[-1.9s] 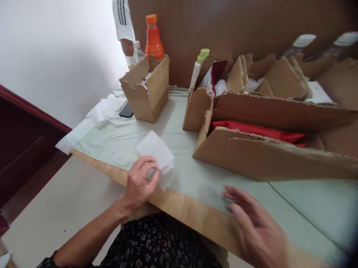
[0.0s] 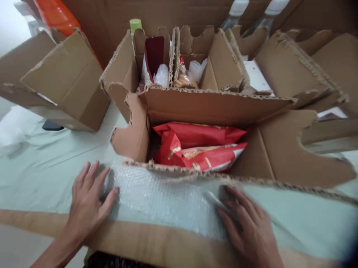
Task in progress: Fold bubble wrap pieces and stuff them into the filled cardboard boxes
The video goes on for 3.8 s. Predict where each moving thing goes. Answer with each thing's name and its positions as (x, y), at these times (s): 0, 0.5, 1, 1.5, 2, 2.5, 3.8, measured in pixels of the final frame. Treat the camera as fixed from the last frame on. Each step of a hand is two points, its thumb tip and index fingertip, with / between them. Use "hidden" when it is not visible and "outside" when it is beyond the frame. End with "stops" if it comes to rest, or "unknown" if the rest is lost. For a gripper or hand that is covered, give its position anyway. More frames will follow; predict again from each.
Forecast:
long bubble wrap strip: (165, 199) (140, 220) (127, 223) (109, 207) (99, 197) (94, 201) (95, 191)
left hand: (113, 188)/(113, 171) (89, 182)/(86, 162) (107, 148)/(114, 132) outside/(104, 240) (102, 223)/(98, 196) (96, 229)/(102, 222) (102, 202)/(97, 182)
right hand: (223, 212)/(223, 208) (196, 233)/(197, 201) (164, 256)/(157, 244) outside/(135, 239) (139, 248)/(119, 236) (124, 220)/(121, 211) (124, 200)/(116, 191)

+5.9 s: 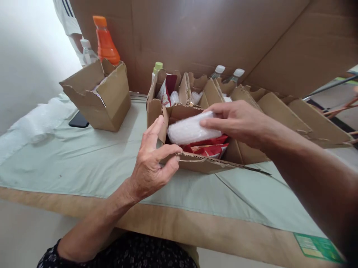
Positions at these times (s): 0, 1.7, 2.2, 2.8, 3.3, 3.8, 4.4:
long bubble wrap strip: (193, 129) (131, 137) (131, 137) (131, 137) hidden hidden hidden
cardboard box with red snack bags: (201, 145) (172, 140) (137, 157) (110, 132) (133, 100) stops
cardboard box with white and purple packs: (100, 95) (100, 95) (100, 95) (100, 95) (100, 95) (97, 96) (115, 145)
left hand: (173, 154)/(181, 152) (148, 177)/(134, 146) (126, 198)/(103, 172) (132, 189)/(105, 167) (147, 139)/(137, 122) (89, 99)/(86, 100) (122, 188)/(118, 179)
right hand: (198, 123)/(200, 126) (211, 178)/(208, 156) (168, 162)/(170, 143) (139, 139)/(140, 127) (143, 142)/(147, 131) (144, 145)/(146, 132) (145, 142)/(143, 135)

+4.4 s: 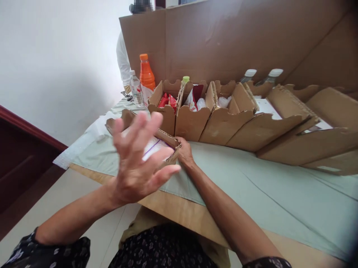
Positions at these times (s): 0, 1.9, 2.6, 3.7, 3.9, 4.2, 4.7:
cardboard box with white and purple packs: (154, 141) (216, 141) stops
rectangular bubble wrap sheet: hidden (160, 171) (225, 193) (204, 193) (206, 188) (195, 188) (198, 188)
left hand: (166, 162)/(165, 154) (153, 167)/(154, 167) (184, 187)/(184, 192) (175, 173)/(178, 160) (193, 208)/(198, 184) (190, 215)/(191, 187) (199, 214)/(201, 184)
right hand: (173, 144)/(172, 138) (242, 185)/(237, 176) (272, 190)/(268, 189) (251, 204)/(258, 193) (216, 200)/(220, 177) (201, 204)/(203, 181) (198, 200)/(196, 180)

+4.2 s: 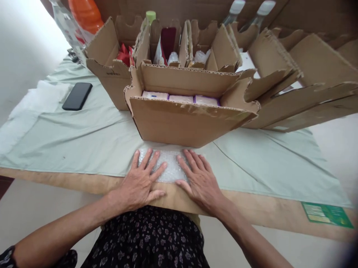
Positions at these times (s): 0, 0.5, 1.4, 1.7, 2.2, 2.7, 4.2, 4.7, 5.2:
rectangular bubble wrap sheet: (169, 165) (170, 164) (176, 175) (173, 167) (184, 170) (174, 175) (187, 89) (183, 99) (186, 104)
left hand: (164, 191)/(166, 164) (172, 191)/(173, 162) (142, 165)/(145, 159) (157, 179)/(158, 156) (159, 175)/(160, 155) (147, 169)/(136, 142) (141, 73)/(141, 101) (170, 97)/(137, 112) (186, 90)/(145, 106)
right hand: (175, 179)/(177, 156) (171, 177)/(169, 158) (215, 163)/(207, 162) (191, 170)/(190, 150) (214, 169)/(211, 156) (212, 170)/(214, 157) (264, 78)/(223, 99) unknown

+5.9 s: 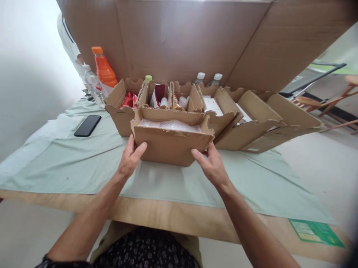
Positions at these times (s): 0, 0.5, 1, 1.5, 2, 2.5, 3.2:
cardboard box with white and purple packs: (171, 138) (189, 146) (91, 156) (72, 146) (87, 116) (100, 105) (101, 104)
left hand: (146, 145)/(141, 129) (162, 170)/(145, 138) (89, 192)/(59, 177) (94, 179)/(36, 171) (106, 137)/(64, 125) (114, 137)/(90, 120) (114, 137)/(93, 117)
right hand: (195, 149)/(196, 138) (211, 171)/(215, 159) (122, 152)/(130, 130) (104, 150)/(108, 130) (111, 156)/(107, 150) (115, 153)/(112, 155) (115, 152)/(111, 155)

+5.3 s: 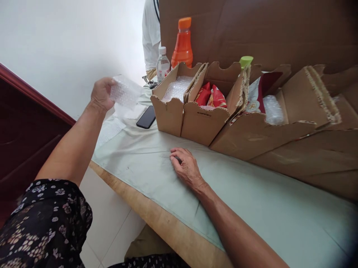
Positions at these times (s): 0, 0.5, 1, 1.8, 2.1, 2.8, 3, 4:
spare bubble wrap piece: hidden (111, 129) (114, 128) (120, 127) (120, 127) hidden hidden hidden
right hand: (173, 157)/(170, 160) (173, 156)/(169, 159) (173, 156)/(169, 159) (172, 156)/(168, 159) (168, 160)/(165, 161) outside unknown

